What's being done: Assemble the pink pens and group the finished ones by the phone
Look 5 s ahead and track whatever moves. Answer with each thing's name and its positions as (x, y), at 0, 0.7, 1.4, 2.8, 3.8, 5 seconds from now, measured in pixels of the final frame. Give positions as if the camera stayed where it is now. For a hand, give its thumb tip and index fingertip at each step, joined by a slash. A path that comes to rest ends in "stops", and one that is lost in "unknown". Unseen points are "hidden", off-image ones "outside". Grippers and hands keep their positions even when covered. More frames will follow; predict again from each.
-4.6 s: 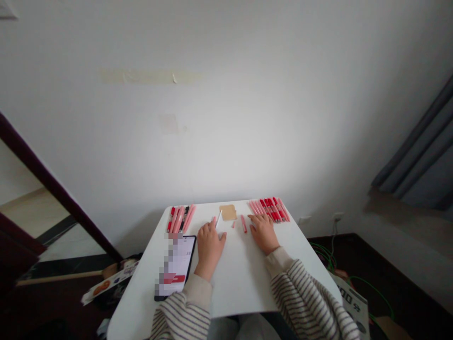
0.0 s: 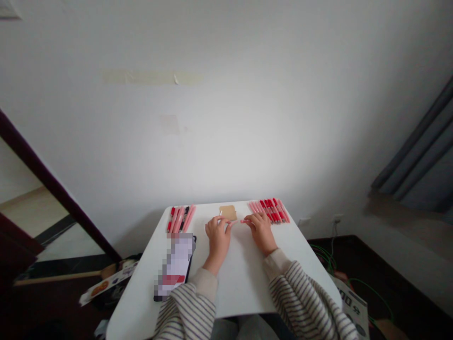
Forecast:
left hand: (230, 225)/(230, 223) (231, 224)/(232, 223) (236, 225)/(235, 226) (223, 228)/(223, 224) (219, 226)/(219, 222) (219, 224)/(219, 224)

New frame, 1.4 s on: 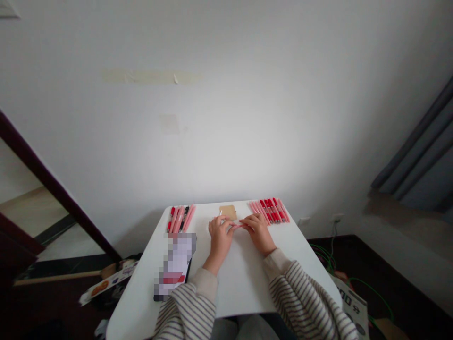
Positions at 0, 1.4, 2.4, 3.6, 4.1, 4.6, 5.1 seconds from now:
white pen refill: (221, 212) (221, 212) (221, 212) (223, 217) (235, 222) stops
left hand: (236, 225)/(235, 226) (223, 228)/(223, 224) (219, 226)/(219, 222) (219, 224)/(219, 224) (229, 224)/(230, 224) (222, 224)/(221, 221) (216, 225)/(216, 225)

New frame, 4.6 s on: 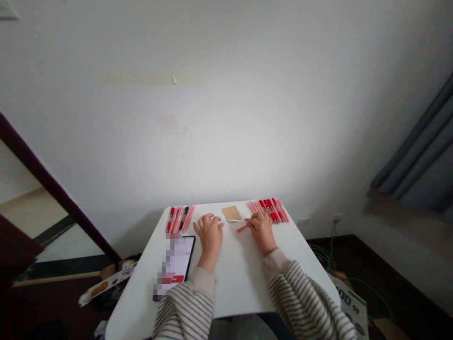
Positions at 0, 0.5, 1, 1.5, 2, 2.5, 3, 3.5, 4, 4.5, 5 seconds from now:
pink pen front barrel: hidden hidden hidden hidden hidden hidden (214, 221) (221, 220) (226, 222) (230, 225) (227, 221)
left hand: (222, 224)/(221, 221) (215, 225)/(216, 225) (220, 223)/(223, 224) (224, 224)/(227, 225) (224, 223)/(224, 218) (213, 226)/(212, 222) (211, 224)/(213, 220) (217, 223)/(221, 220) (222, 224)/(227, 220) (228, 225)/(233, 223) (222, 223)/(226, 220)

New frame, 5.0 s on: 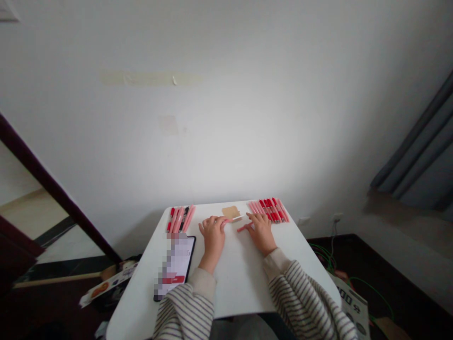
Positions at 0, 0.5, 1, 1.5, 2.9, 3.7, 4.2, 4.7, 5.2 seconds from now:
pink pen rear barrel: (241, 230) (242, 228) (249, 216) (242, 221) stops
right hand: (247, 224)/(245, 214) (244, 225)/(243, 225) (253, 217)/(251, 216) (246, 221)/(244, 220) (243, 224)/(243, 220) (245, 221)/(246, 221) (244, 222)/(245, 219) (245, 221)/(245, 224) (245, 221)/(245, 223)

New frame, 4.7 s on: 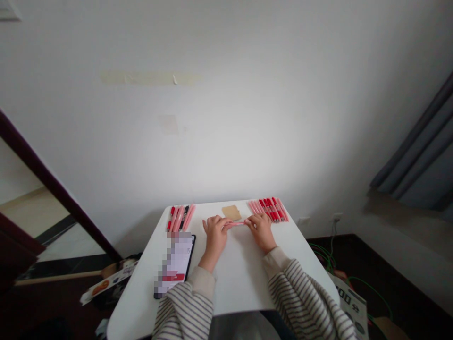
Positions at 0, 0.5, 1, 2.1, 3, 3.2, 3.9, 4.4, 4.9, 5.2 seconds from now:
pink pen front barrel: (231, 224) (230, 224) (232, 223) (250, 227) (250, 226) (250, 225) (245, 219) (244, 220) (246, 223) (246, 224)
pink pen rear barrel: (243, 223) (242, 221) (245, 222) (263, 218) (263, 218) (262, 217) (258, 215) stops
brown paper pad: (231, 212) (231, 212) (231, 212) (231, 212) (230, 215) (230, 216) (230, 222) (232, 223) stops
left hand: (230, 224)/(232, 222) (231, 224)/(232, 223) (230, 224)/(231, 222) (236, 235)/(233, 223) (236, 235)/(233, 223) (236, 235)/(233, 224) (232, 230)/(232, 229) stops
right hand: (244, 221)/(245, 223) (244, 221)/(245, 222) (243, 223)/(247, 220) (272, 208)/(268, 218) (272, 208)/(267, 215) (267, 208)/(263, 210) (253, 213)/(254, 213) (247, 217)/(249, 217) (244, 221)/(244, 223) (243, 222)/(243, 225)

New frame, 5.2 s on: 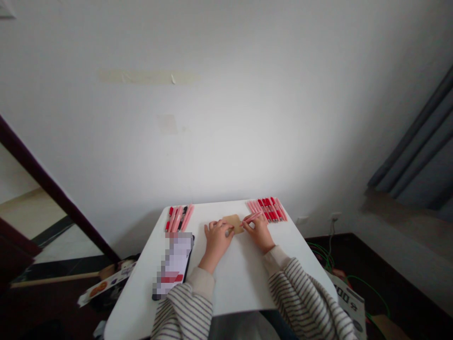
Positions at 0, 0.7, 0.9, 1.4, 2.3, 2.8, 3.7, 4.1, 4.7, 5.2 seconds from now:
pink pen front barrel: (245, 224) (247, 224) (247, 223) (249, 217) (254, 224) (253, 226) (239, 214) (232, 223) (229, 221) (237, 211)
pink pen rear barrel: (257, 216) (257, 216) (258, 216) (261, 215) (265, 214) (266, 218) (250, 222) (244, 225) (242, 223) (249, 216)
brown paper pad: (233, 224) (233, 224) (233, 224) (228, 219) (222, 215) (222, 213) (222, 213) (222, 213) (222, 213) hidden
left hand: (233, 232)/(233, 228) (233, 232)/(233, 229) (232, 232)/(233, 229) (226, 227)/(228, 222) (225, 227)/(224, 218) (227, 230)/(226, 220) (228, 223)/(226, 215) (229, 224)/(231, 219) (223, 222)/(224, 219) (233, 212)/(233, 207)
right hand: (242, 221)/(242, 225) (244, 221)/(244, 224) (245, 220)/(244, 224) (248, 216)/(245, 217) (262, 210)/(259, 210) (276, 209)/(263, 222) (244, 220)/(241, 216) (240, 225)/(236, 221) (244, 223)/(240, 221) (255, 219)/(251, 214)

